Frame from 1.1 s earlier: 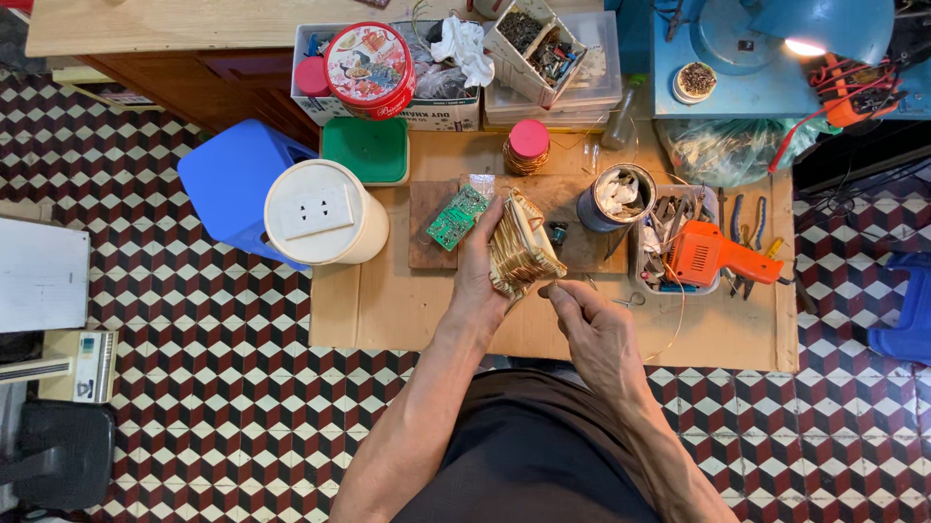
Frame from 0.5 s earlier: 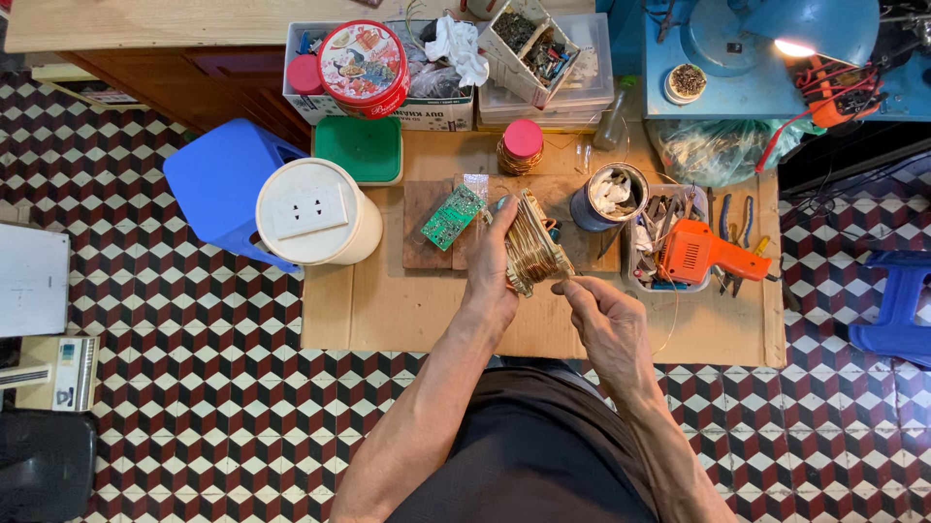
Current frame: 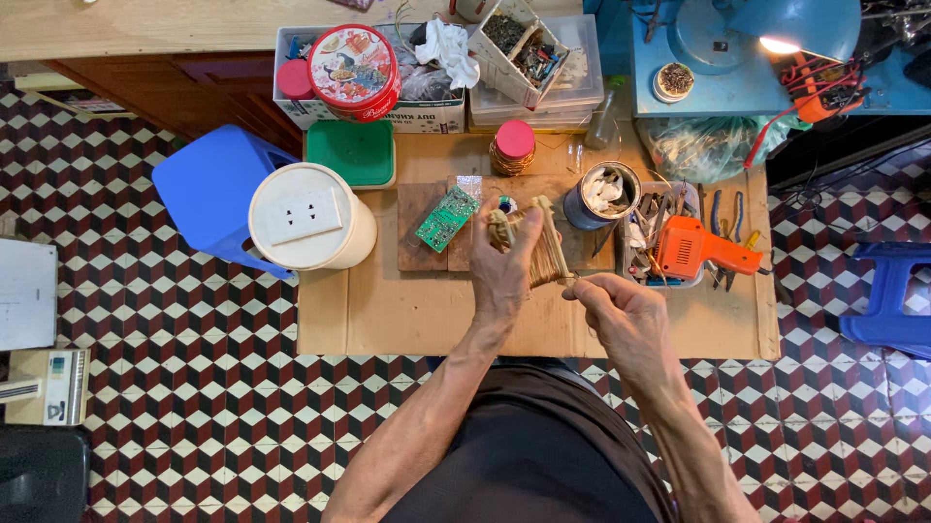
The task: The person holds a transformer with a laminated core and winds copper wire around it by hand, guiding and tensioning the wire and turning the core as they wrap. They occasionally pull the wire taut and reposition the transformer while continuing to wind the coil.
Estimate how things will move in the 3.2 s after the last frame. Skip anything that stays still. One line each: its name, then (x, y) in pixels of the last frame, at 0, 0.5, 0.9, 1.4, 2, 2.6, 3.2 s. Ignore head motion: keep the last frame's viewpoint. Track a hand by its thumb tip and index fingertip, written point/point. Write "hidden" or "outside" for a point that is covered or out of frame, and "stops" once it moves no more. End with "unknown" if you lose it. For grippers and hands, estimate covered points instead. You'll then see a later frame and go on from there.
transformer bobbin wound with copper wire: (535, 244) (543, 284) (542, 294) (552, 315) (563, 315) (497, 265) (515, 241)
loose strand of copper wire: (573, 282) (586, 288) (590, 285) (591, 274) (596, 280) (612, 126) (595, 141)
left hand: (533, 213)/(506, 196) (570, 330)/(525, 249) (544, 313)/(530, 273) (566, 341)/(538, 304) (593, 352)/(545, 289) (482, 245)/(486, 235) (511, 223)/(504, 207)
right hand: (583, 288)/(569, 296) (592, 310)/(594, 301) (622, 350)/(608, 337) (633, 312)/(600, 298) (577, 269)/(569, 259) (544, 266)/(525, 265) (556, 250)/(541, 258)

